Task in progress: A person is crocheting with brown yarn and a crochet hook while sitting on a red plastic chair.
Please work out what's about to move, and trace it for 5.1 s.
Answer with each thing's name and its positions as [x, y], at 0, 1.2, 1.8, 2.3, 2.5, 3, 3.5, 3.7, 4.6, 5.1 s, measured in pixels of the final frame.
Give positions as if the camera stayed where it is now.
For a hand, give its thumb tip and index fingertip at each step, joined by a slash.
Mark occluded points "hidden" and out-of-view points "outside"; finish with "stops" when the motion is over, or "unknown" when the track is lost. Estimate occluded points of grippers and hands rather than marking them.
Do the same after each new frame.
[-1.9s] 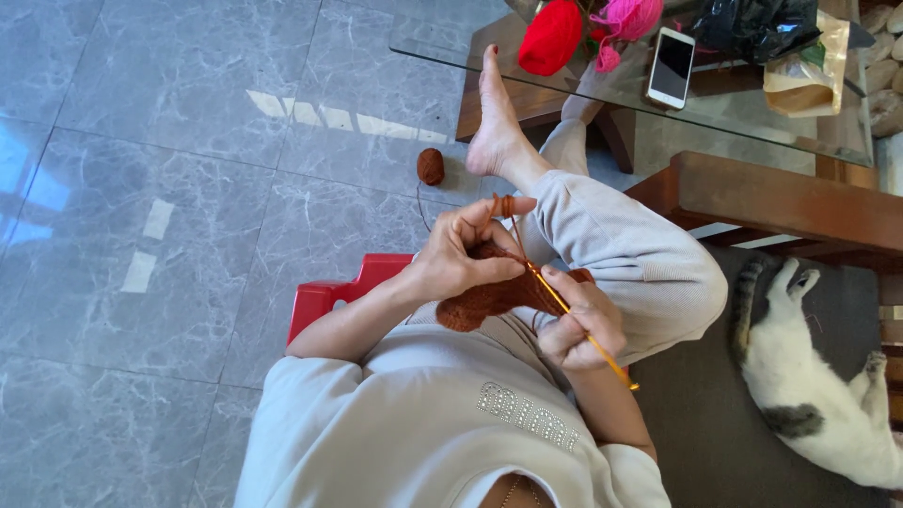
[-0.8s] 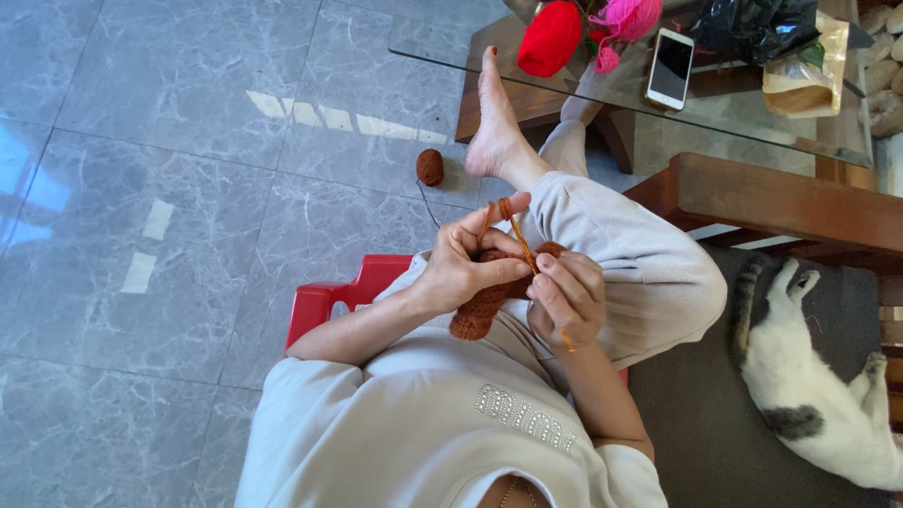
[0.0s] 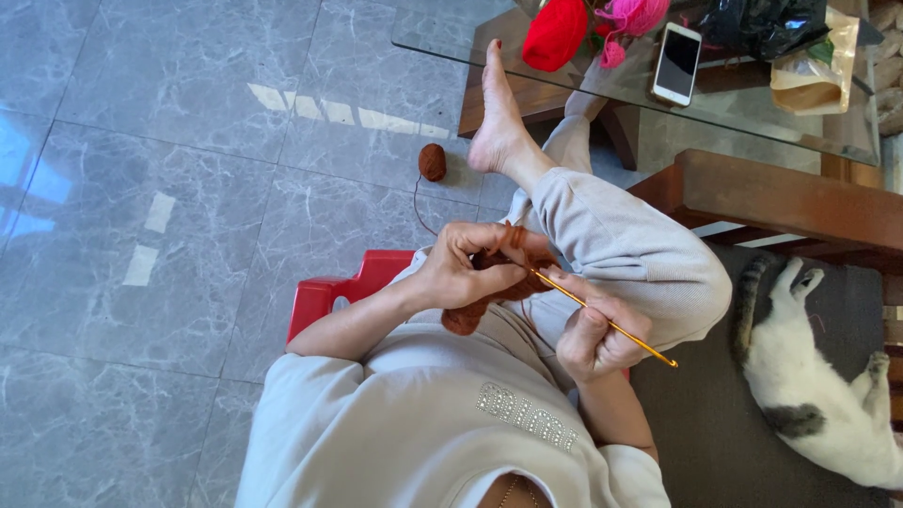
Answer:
gold crochet hook: [604, 317] [556, 270] [567, 291] [591, 323] [607, 322] [610, 294] [584, 272] [600, 267] [612, 275] [613, 290]
brown crocheted piece: [494, 291] [510, 304] [492, 292] [490, 297] [480, 303] [480, 325] [514, 304] [518, 304] [506, 303] [506, 304]
left hand: [534, 278]/[547, 246] [536, 278]/[504, 164] [521, 274]/[482, 157] [527, 278]/[512, 163] [518, 287]/[531, 190] [513, 307]/[553, 235] [538, 296]/[527, 181] [531, 285]/[519, 174] [532, 288]/[539, 189] [526, 288]/[535, 189]
right hand: [589, 316]/[569, 302] [588, 276]/[579, 271] [558, 294]/[553, 283] [588, 334]/[579, 313] [597, 330]/[583, 313] [613, 296]/[601, 292] [589, 269]/[579, 268] [608, 265]/[598, 264] [631, 274]/[616, 272] [621, 290]/[609, 287]

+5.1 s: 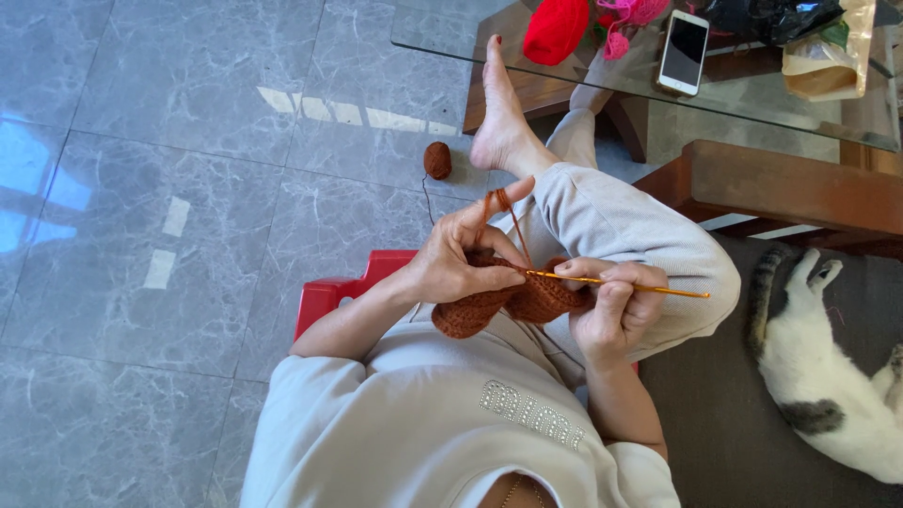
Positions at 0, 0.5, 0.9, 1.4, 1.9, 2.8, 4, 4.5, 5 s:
gold crochet hook: [617, 284] [591, 314] [544, 289] [599, 330] [610, 283] [597, 307] [613, 297] [581, 273] [575, 275]
left hand: [528, 283]/[535, 182] [529, 271]/[539, 187] [532, 278]/[527, 179] [524, 277]/[534, 190] [532, 289]/[541, 204] [531, 270]/[526, 190] [528, 281]/[542, 210] [532, 274]/[539, 218] [534, 270]/[526, 187]
right hand: [624, 283]/[613, 280] [561, 297]/[560, 291] [538, 291]/[533, 289] [593, 324]/[591, 309] [621, 275]/[611, 277] [594, 312]/[578, 293] [613, 295]/[606, 294] [589, 270]/[584, 274] [580, 274]/[577, 288]

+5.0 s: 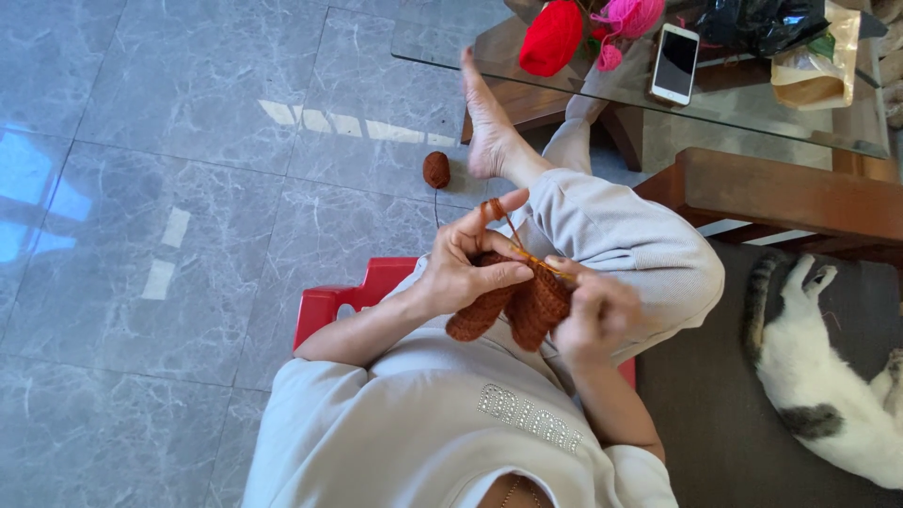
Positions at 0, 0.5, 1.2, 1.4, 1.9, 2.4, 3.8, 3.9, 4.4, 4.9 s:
gold crochet hook: [571, 281] [576, 291] [608, 321] [597, 331] [602, 326] [572, 317] [569, 279] [561, 268] [651, 238] [588, 262]
brown crocheted piece: [511, 299] [504, 288] [495, 311] [496, 315] [499, 325] [502, 310] [499, 301] [499, 301] [593, 284] [547, 304]
left hand: [532, 276]/[523, 194] [523, 265]/[515, 195] [511, 281]/[540, 233] [520, 298]/[546, 232] [501, 291]/[536, 251] [533, 304]/[540, 230] [530, 291]/[533, 247] [532, 293]/[536, 245] [483, 208]/[475, 208] [517, 238]/[510, 178]
right hand: [576, 280]/[574, 293] [570, 297]/[567, 285] [612, 335]/[598, 316] [582, 339]/[580, 322] [598, 340]/[589, 323] [562, 331]/[561, 316] [586, 276]/[575, 280] [575, 267]/[565, 271] [652, 226]/[643, 236] [588, 251]/[579, 256]

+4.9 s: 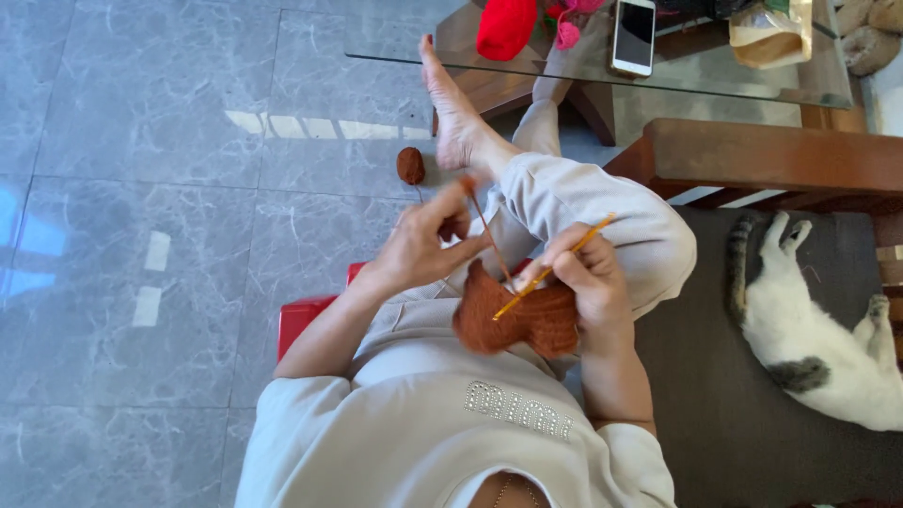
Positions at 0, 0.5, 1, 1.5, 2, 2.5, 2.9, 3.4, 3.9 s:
gold crochet hook: [555, 267] [532, 145] [498, 129] [484, 182] [521, 188] [521, 193] [506, 204] [502, 186] [506, 200]
brown crocheted piece: [518, 313] [499, 208] [463, 187] [453, 210] [464, 239] [464, 232] [459, 230] [460, 234] [469, 248]
left hand: [485, 246]/[471, 187] [505, 208]/[447, 101] [469, 163]/[410, 103] [474, 176]/[431, 121] [479, 222]/[461, 150] [477, 210]/[440, 141] [474, 204]/[433, 138] [475, 213]/[437, 139] [490, 215]/[465, 157]
right hand: [552, 256]/[546, 261] [536, 137]/[533, 144] [497, 119]/[494, 125] [478, 177]/[481, 175] [535, 176]/[528, 182] [521, 187]/[517, 188] [502, 195]/[501, 194] [517, 185]/[507, 184] [509, 206]/[509, 201]

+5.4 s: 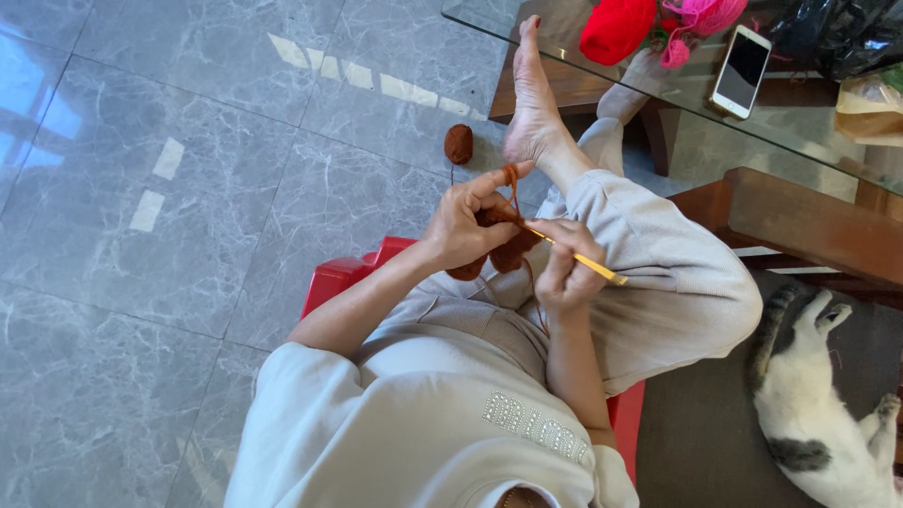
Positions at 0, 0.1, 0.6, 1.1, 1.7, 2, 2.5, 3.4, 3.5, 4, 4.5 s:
gold crochet hook: [573, 253] [557, 265] [546, 254] [581, 234] [588, 228] [580, 239] [659, 241] [586, 233] [580, 233] [545, 255] [590, 255]
brown crocheted piece: [497, 243] [496, 241] [493, 246] [481, 251] [531, 273] [529, 280] [582, 277] [533, 270] [530, 268] [511, 253] [512, 254]
left hand: [521, 227]/[530, 166] [525, 221]/[525, 160] [527, 231]/[527, 161] [513, 239]/[535, 187] [507, 224]/[505, 209] [483, 176]/[492, 176] [503, 222]/[473, 228] [485, 238]/[500, 169] [523, 286]/[539, 142] [540, 229]/[513, 148] [543, 237]/[522, 143]
right hand: [559, 241]/[545, 228] [544, 247]/[531, 230] [541, 256]/[538, 234] [596, 229]/[585, 236] [604, 218]/[589, 225] [597, 229]/[583, 234] [682, 233]/[662, 233] [607, 224]/[589, 229] [600, 226]/[584, 229] [536, 250]/[536, 243] [593, 262]/[582, 249]

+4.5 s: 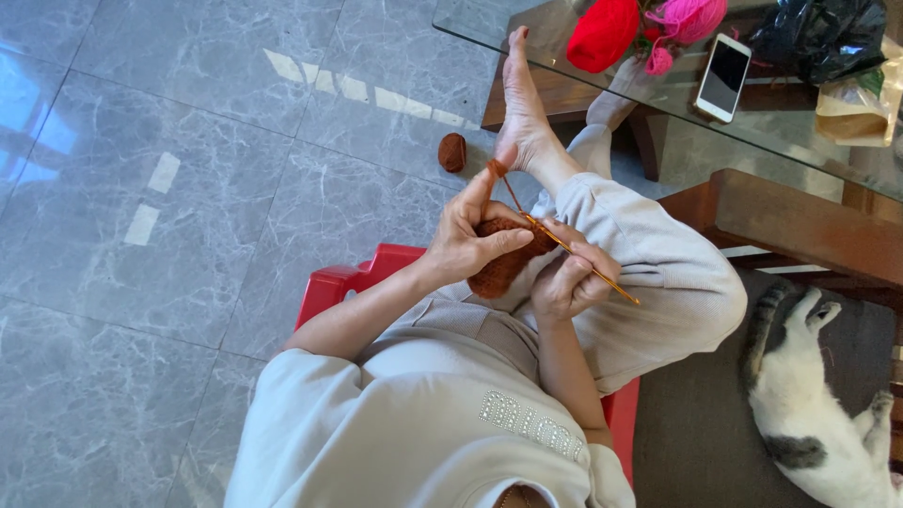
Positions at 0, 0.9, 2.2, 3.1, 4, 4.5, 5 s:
gold crochet hook: [581, 258] [594, 250] [576, 266] [556, 245] [573, 272] [561, 289] [580, 304]
brown crocheted piece: [505, 258] [499, 275] [502, 258] [506, 271] [506, 261] [500, 265] [477, 272]
left hand: [535, 241]/[513, 151] [520, 246]/[530, 184] [530, 233]/[521, 168] [537, 243]/[520, 172] [533, 239]/[524, 176] [532, 240]/[526, 188] [510, 250]/[525, 220]
right hand: [585, 264]/[573, 252] [614, 252]/[596, 251] [565, 259]/[555, 247] [545, 244]/[544, 241] [565, 266]/[562, 257] [552, 281]/[557, 277] [569, 297]/[549, 282]

